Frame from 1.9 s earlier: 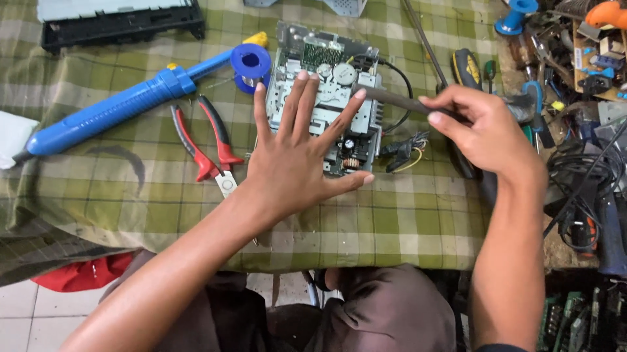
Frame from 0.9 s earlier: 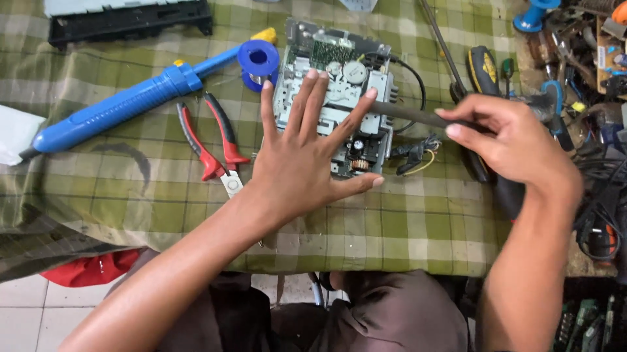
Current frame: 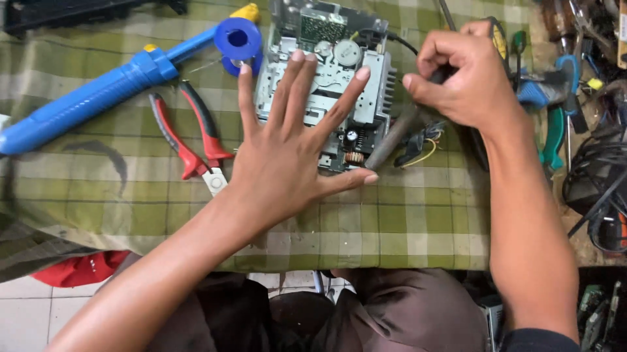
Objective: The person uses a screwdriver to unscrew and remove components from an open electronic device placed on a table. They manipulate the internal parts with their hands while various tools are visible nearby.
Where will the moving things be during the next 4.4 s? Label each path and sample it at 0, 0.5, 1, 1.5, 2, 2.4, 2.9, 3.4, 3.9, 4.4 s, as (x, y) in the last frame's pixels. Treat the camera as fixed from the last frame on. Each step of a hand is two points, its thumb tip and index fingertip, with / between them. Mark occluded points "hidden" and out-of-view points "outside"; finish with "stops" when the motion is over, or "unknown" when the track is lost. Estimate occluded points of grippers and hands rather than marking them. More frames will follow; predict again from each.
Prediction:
open car stereo chassis: (324, 86) (324, 86) (324, 86) (324, 86) (324, 86) (324, 86) (324, 86) (322, 101) (355, 114) (356, 150)
flat metal file: (419, 101) (417, 104) (416, 99) (420, 90) (431, 71) (531, 24) (542, 47) (527, 68) (519, 65) (517, 157)
left hand: (380, 182)/(364, 77) (378, 188)/(364, 78) (375, 192)/(362, 86) (377, 192)/(364, 88) (376, 192)/(364, 85) (383, 196)/(371, 78) (398, 205)/(386, 82) (273, 189)/(244, 166) (368, 236)/(389, 214) (339, 166)/(316, 119)
right hand: (399, 82)/(427, 82) (405, 79)/(422, 81) (412, 68)/(427, 75) (422, 58)/(431, 70) (446, 35)/(458, 62) (555, 2)/(566, 25) (535, 56)/(545, 36) (583, 33)/(564, 34) (510, 72)/(520, 69) (526, 174)/(528, 159)

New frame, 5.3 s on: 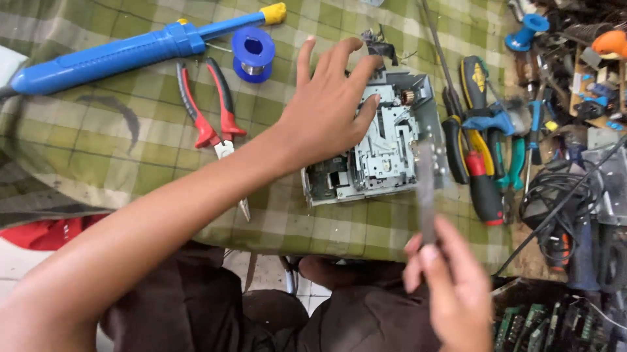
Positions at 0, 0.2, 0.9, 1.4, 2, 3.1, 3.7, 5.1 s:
flat metal file: (428, 230) (388, 254) (362, 249) (357, 240) (362, 237) (364, 233) (360, 232) (377, 233)
left hand: (376, 97)/(376, 62) (356, 95)/(360, 63) (357, 124)/(323, 80) (359, 125)/(324, 63) (358, 124)/(327, 62) (358, 122)/(330, 80) (357, 120)/(326, 84) (357, 121)/(328, 85)
right hand: (427, 248)/(411, 237) (393, 275)/(399, 238) (360, 270)/(366, 253) (356, 257)/(361, 249) (361, 254)/(365, 245) (363, 246)/(367, 238) (357, 246)/(361, 242) (375, 248)/(380, 240)

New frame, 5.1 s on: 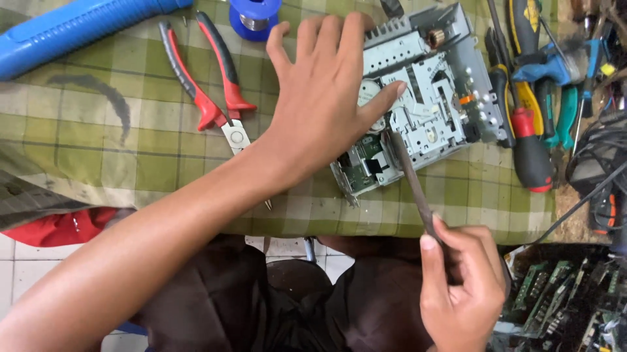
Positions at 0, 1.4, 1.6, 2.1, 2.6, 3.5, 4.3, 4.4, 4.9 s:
open car stereo chassis: (406, 103) (406, 103) (408, 105) (408, 102) (413, 101) (417, 102) (423, 104) (423, 101) (432, 103)
left hand: (402, 84)/(365, 38) (403, 83)/(367, 40) (403, 83)/(368, 27) (404, 84)/(369, 37) (409, 82)/(373, 40) (412, 83)/(376, 38) (418, 86)/(381, 40) (415, 85)/(378, 40) (423, 88)/(391, 42)
right hand: (426, 239)/(431, 228) (421, 241)/(427, 231) (422, 230)/(423, 220) (426, 237)/(430, 226) (433, 244)/(435, 233) (436, 244)/(438, 235) (439, 236)/(439, 225) (441, 247)/(441, 235) (443, 236)/(441, 224)

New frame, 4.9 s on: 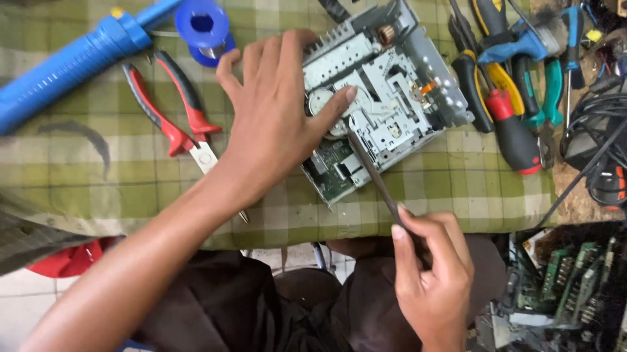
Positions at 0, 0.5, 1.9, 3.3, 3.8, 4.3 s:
open car stereo chassis: (366, 101) (362, 100) (352, 108) (351, 120) stops
flat metal file: (396, 213) (396, 214) (400, 262) (365, 237) (373, 232) (370, 233)
left hand: (354, 88)/(316, 50) (351, 89)/(311, 51) (337, 90)/(295, 61) (355, 112)/(288, 76) (357, 112)/(291, 78) (356, 113)/(290, 81)
right hand: (401, 230)/(399, 218) (399, 233)/(399, 222) (405, 273)/(411, 247) (368, 251)/(367, 230) (376, 251)/(373, 230) (370, 258)/(370, 234)

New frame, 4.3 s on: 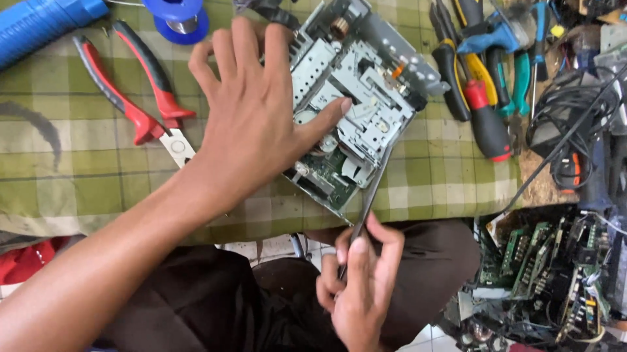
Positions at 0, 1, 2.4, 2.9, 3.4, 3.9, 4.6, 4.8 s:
open car stereo chassis: (348, 106) (350, 106) (355, 109) (349, 105) (340, 104) (342, 108) (340, 99) (339, 92)
flat metal file: (362, 220) (355, 235) (369, 264) (345, 259) (350, 254) (524, 200) (419, 88) (407, 82)
left hand: (350, 95)/(280, 58) (350, 98)/(280, 59) (373, 109)/(312, 45) (364, 107)/(305, 39) (357, 104)/(295, 30) (354, 102)/(293, 26) (366, 106)/(289, 4) (363, 107)/(290, 2)
right hand: (362, 245)/(361, 221) (354, 252)/(358, 227) (372, 276)/(375, 248) (341, 270)/(349, 256) (346, 268)/(354, 258) (499, 210)/(531, 203) (393, 60)/(422, 94) (389, 58)/(409, 90)

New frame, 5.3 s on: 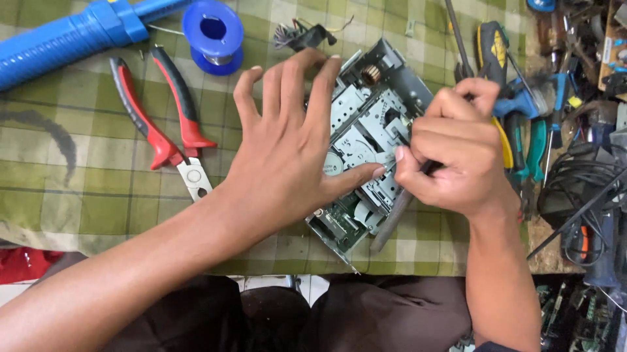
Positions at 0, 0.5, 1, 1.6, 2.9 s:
open car stereo chassis: (364, 154) (367, 160) (369, 159) (368, 158) (346, 164)
flat metal file: (423, 170) (442, 163) (458, 157) (444, 165) (450, 173)
left hand: (387, 168)/(329, 64) (390, 171)/(334, 65) (391, 170)/(336, 69) (391, 168)/(337, 66) (370, 174)/(314, 68)
right hand: (405, 141)/(425, 174) (425, 137)/(434, 172) (442, 133)/(448, 163) (430, 141)/(440, 170) (425, 148)/(451, 198)

